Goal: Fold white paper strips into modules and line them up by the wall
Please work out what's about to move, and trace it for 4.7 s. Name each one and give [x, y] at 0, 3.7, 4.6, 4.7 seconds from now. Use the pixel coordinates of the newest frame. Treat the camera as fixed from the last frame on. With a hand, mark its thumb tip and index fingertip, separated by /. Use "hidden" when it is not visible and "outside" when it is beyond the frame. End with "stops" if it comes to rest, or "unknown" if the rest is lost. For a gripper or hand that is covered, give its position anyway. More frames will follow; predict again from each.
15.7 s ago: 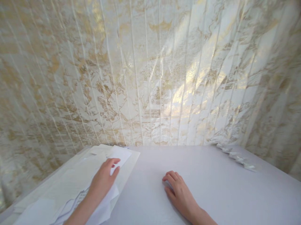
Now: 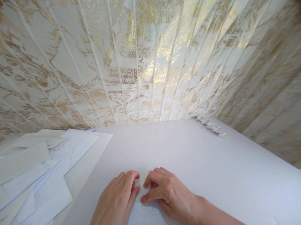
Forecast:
white paper strip with printed text: [143, 181] [146, 194] [143, 204] [144, 205]
left hand: [133, 186]/[138, 183] [135, 201]/[144, 190] [133, 220]/[141, 197] [133, 216]/[142, 200]
right hand: [150, 193]/[143, 206] [160, 195]/[146, 198] [155, 212]/[139, 200] [162, 212]/[140, 207]

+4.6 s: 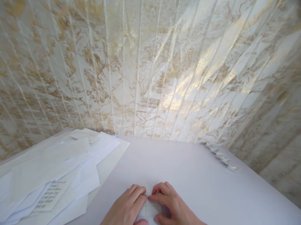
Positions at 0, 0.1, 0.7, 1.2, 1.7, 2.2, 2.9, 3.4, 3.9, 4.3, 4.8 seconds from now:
white paper strip with printed text: [149, 208] [150, 208] [150, 205] [147, 202] [145, 204] [141, 205] [151, 208] [154, 196] stops
left hand: [139, 219]/[148, 202] [140, 216]/[149, 204] [137, 213]/[150, 204] [140, 207]/[146, 209] [138, 202]/[143, 200] [138, 200]/[144, 199] [143, 210]/[155, 196] [153, 193]/[148, 197] [142, 205]/[145, 210] [145, 197]/[143, 205] [143, 194]/[141, 201]
right hand: [158, 219]/[146, 203] [165, 219]/[148, 207] [161, 217]/[148, 206] [152, 210]/[150, 214] [154, 204]/[149, 201] [150, 204]/[145, 198] [166, 205]/[156, 195] [151, 202]/[153, 203] [166, 203]/[157, 205] [160, 196]/[164, 204] [160, 194]/[162, 198]

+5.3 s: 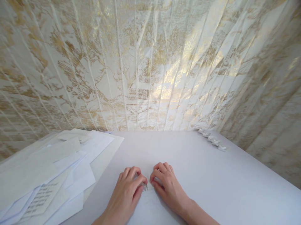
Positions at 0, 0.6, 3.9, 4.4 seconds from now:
right hand: [156, 182]/[151, 183] [154, 185]/[152, 180] [149, 195]/[149, 196] [149, 194]/[149, 198]

